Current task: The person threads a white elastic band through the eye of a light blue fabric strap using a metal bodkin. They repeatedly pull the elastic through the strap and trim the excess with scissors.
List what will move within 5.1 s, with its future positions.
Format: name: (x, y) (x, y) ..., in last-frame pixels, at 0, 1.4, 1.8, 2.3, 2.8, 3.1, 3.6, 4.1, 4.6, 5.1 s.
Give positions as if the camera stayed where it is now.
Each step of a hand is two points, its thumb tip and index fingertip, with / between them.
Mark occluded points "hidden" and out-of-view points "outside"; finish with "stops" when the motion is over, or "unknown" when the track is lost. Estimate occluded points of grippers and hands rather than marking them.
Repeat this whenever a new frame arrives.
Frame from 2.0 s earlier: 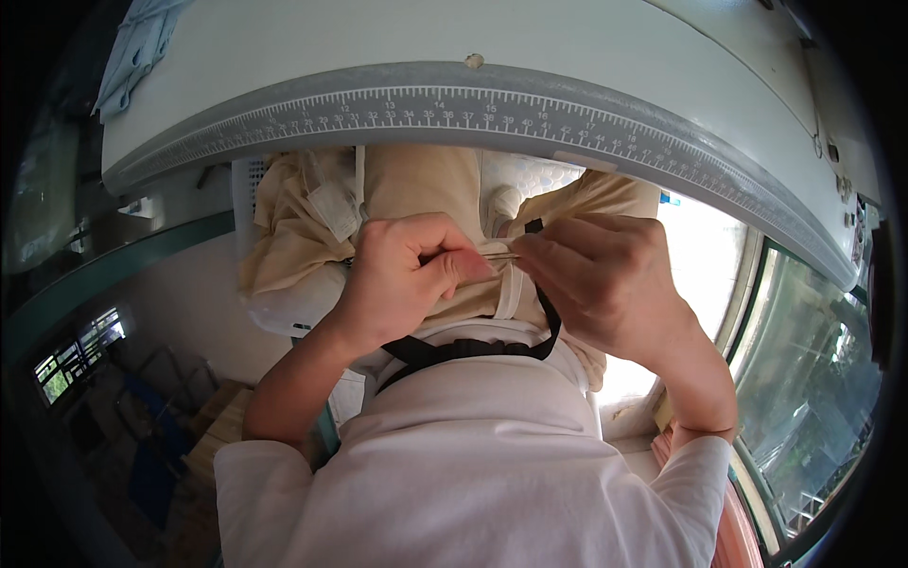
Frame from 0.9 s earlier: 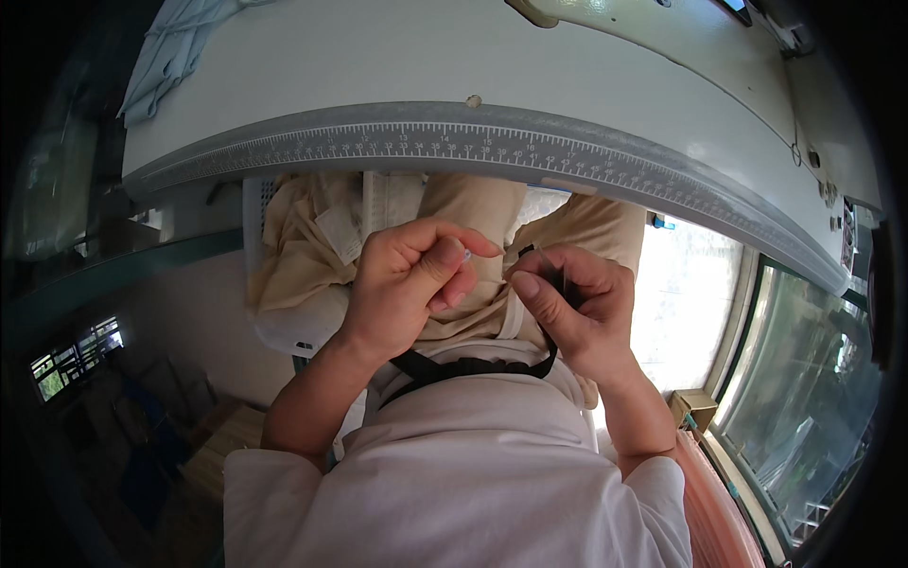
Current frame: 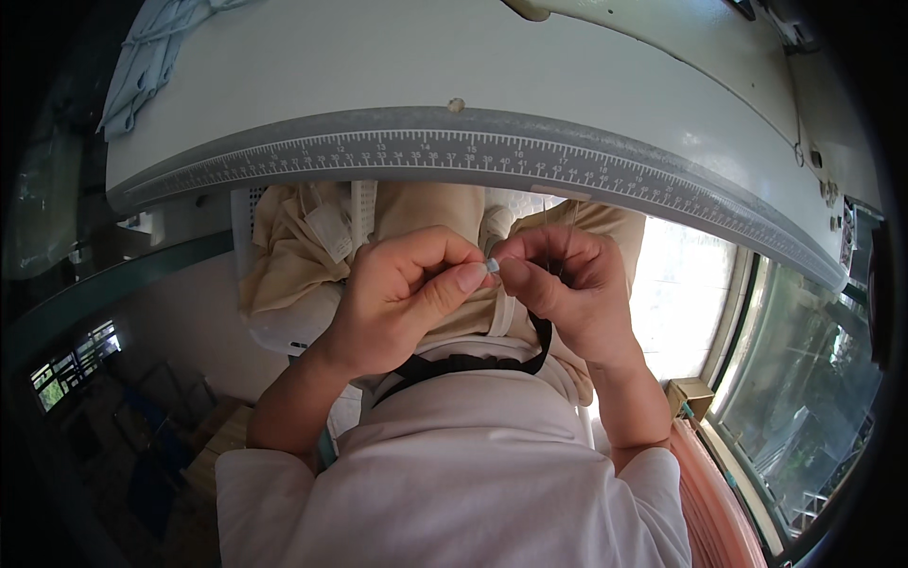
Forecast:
metal tweezers: (549, 260) (544, 250) (558, 269) (566, 270) (573, 260) (549, 295) (519, 289) (496, 278) (614, 274) (607, 189)
light blue fabric strap: (491, 266) (506, 277) (499, 272) (504, 275) (489, 268) (482, 279) (483, 278) (483, 269) (486, 239) (489, 190)
left hand: (475, 271)/(481, 277) (493, 290)/(493, 305) (484, 282)/(484, 290) (491, 282)/(491, 301) (491, 284)/(488, 284) (490, 297)/(481, 280) (494, 288)/(487, 276) (470, 282)/(476, 278) (475, 261)/(457, 282) (458, 192)/(489, 204)
right hand: (503, 267)/(499, 263) (512, 262)/(513, 274) (507, 278)/(509, 277) (513, 279)/(512, 270) (555, 267)/(537, 265) (539, 301)/(545, 287) (534, 299)/(538, 286) (540, 313)/(524, 282) (555, 278)/(567, 252) (558, 186)/(539, 185)

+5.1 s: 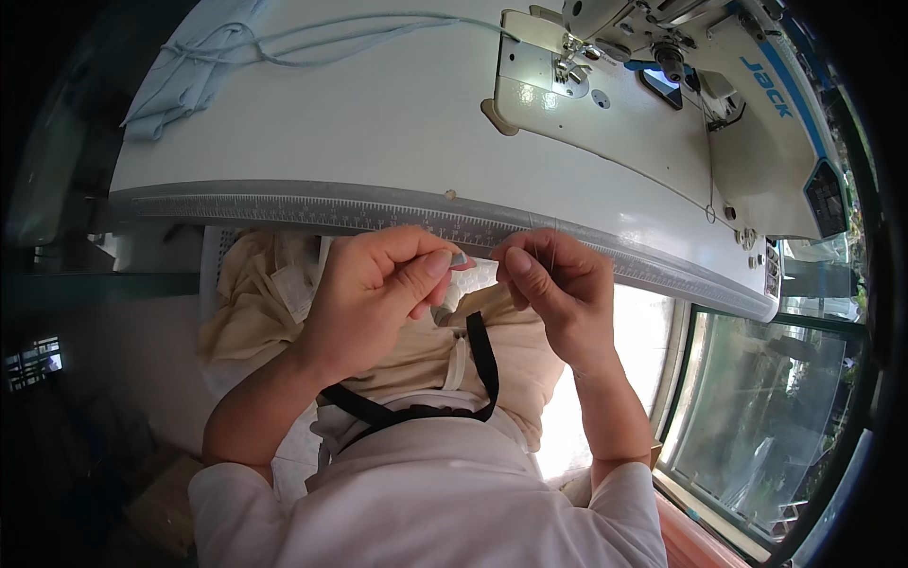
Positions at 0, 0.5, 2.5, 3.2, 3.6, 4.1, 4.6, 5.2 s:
metal tweezers: (543, 256) (531, 251) (696, 96) (537, 320) (561, 346) (572, 370) (535, 378) (527, 376)
light blue fabric strap: (457, 258) (475, 263) (338, 18) stops
light blue fabric strap: (312, 45) (312, 45) hidden (438, 310) (500, 361) (508, 375) (493, 377) (493, 379)
left hand: (442, 256)/(461, 267) (465, 268)/(465, 277) unknown
right hand: (510, 254)/(496, 255) (485, 262)/(490, 269) (616, 55)/(535, 21) (497, 319)/(494, 312) (520, 341)/(518, 327) (529, 365)/(540, 349) (548, 386)/(554, 375) (545, 383)/(549, 377)

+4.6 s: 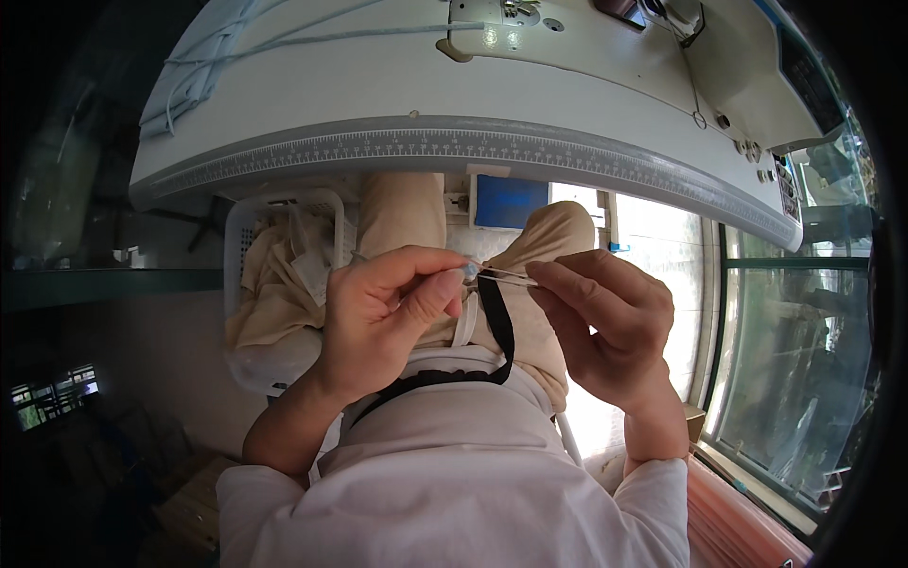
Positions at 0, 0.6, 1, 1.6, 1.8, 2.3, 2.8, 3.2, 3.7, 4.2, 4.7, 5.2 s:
metal tweezers: (522, 278) (514, 280) (516, 279) (512, 282) (508, 284) (510, 284) (509, 284) (508, 286) (500, 290) (481, 292) stops
light blue fabric strap: (470, 271) (471, 275) (473, 274) (472, 278) (471, 281) (469, 281) (469, 282) (469, 283) (468, 287) (471, 292) (453, 292) (456, 295)
left hand: (454, 280)/(466, 267) (459, 280)/(469, 269) (458, 280)/(468, 269) (459, 284)/(470, 275) (457, 286)/(469, 278) (452, 282)/(461, 280) (455, 282)/(463, 280) (454, 284)/(463, 281) (458, 285)/(467, 285) (462, 294)/(467, 275) (447, 298)/(440, 281) (448, 303)/(447, 287)
right hand: (541, 291)/(539, 269) (537, 289)/(537, 275) (537, 290)/(537, 275) (535, 292)/(534, 282) (533, 293)/(533, 283) (534, 293)/(535, 283) (532, 293)/(534, 282) (532, 293)/(531, 284) (528, 298)/(526, 287) (520, 310)/(504, 289) (513, 307)/(506, 293) (508, 306)/(503, 296)

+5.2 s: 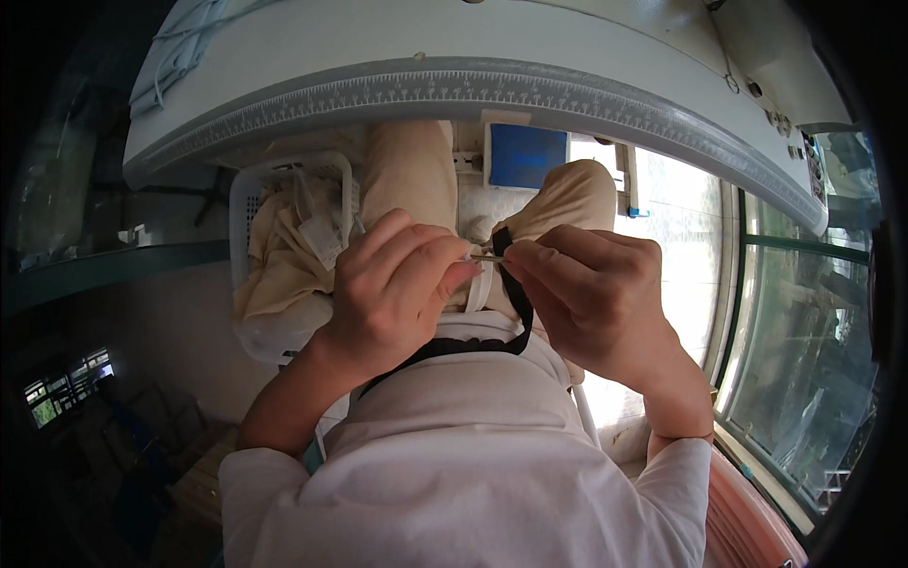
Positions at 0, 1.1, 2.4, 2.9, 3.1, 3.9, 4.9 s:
metal tweezers: (494, 258) (486, 273) (495, 277) (499, 275) (497, 279) (499, 278) (483, 281)
light blue fabric strap: (470, 257) (451, 270) (455, 273) (455, 273) (456, 273) (458, 273) (372, 236)
left hand: (461, 265)/(460, 247) (452, 275)/(448, 258) (459, 278)/(457, 257) (458, 278)/(457, 256) (460, 280)/(457, 257) (462, 278)/(458, 258) (456, 274)/(459, 267)
right hand: (528, 269)/(523, 258) (523, 284)/(518, 272) (536, 291)/(528, 273) (534, 288)/(529, 272) (536, 291)/(530, 273) (536, 292)/(531, 273) (541, 303)/(529, 279)

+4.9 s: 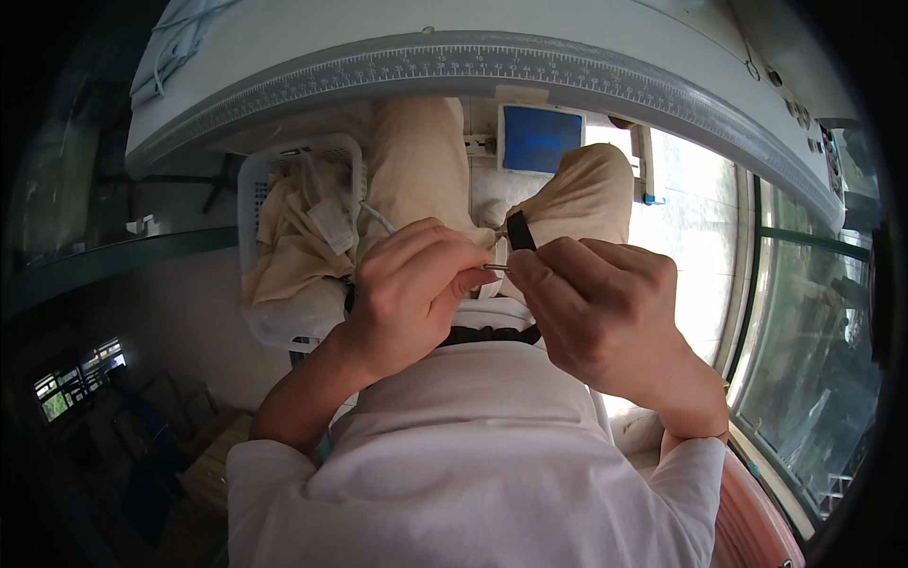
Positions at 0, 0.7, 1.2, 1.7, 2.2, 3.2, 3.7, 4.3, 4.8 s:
metal tweezers: (498, 267) (509, 269) (496, 280) (518, 287) (511, 286) (513, 290) (518, 277) (544, 259) (532, 277)
light blue fabric strap: (380, 219) (468, 267) (475, 279) (469, 281) (473, 281) (411, 305) (473, 298) (485, 277) (480, 274)
left hand: (469, 259)/(473, 252) (467, 264)/(469, 251) (482, 293)/(481, 273) (472, 284)/(473, 268) (473, 282)/(478, 268) (464, 296)/(465, 248) (489, 306)/(489, 239) (473, 284)/(477, 279) (469, 273)/(480, 286)
right hand: (559, 292)/(547, 266) (550, 290)/(544, 266) (541, 290)/(528, 273) (548, 294)/(548, 281) (538, 297)/(540, 281) (539, 298)/(541, 281) (492, 302)/(490, 299) (525, 270)/(521, 269) (554, 285)/(554, 269)

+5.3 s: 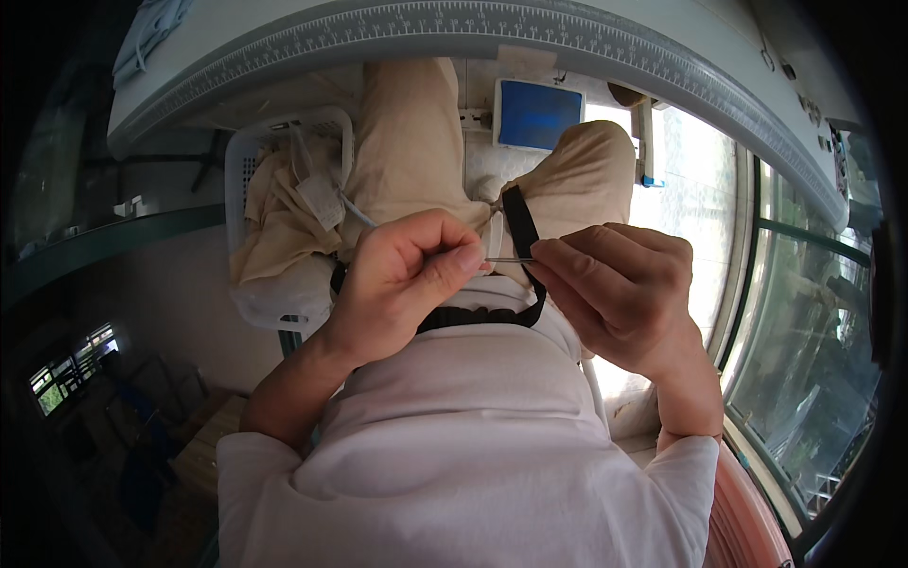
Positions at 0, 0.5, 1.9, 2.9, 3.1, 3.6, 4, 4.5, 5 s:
metal tweezers: (519, 260) (540, 257) (557, 212) (505, 248) (509, 229) outside outside outside hidden
light blue fabric strap: (362, 216) (355, 213) (479, 226) (350, 210) (319, 196) (182, 156) (208, 4) hidden hidden
left hand: (477, 253)/(480, 261) (463, 247)/(463, 266) (473, 239)/(478, 233) (470, 243)/(463, 235) (458, 225)/(445, 224) unknown
right hand: (551, 272)/(554, 256) (558, 270)/(566, 250) (534, 226)/(537, 198) (535, 261)/(542, 244) (537, 245)/(543, 223) (560, 7)/outside outside outside unknown

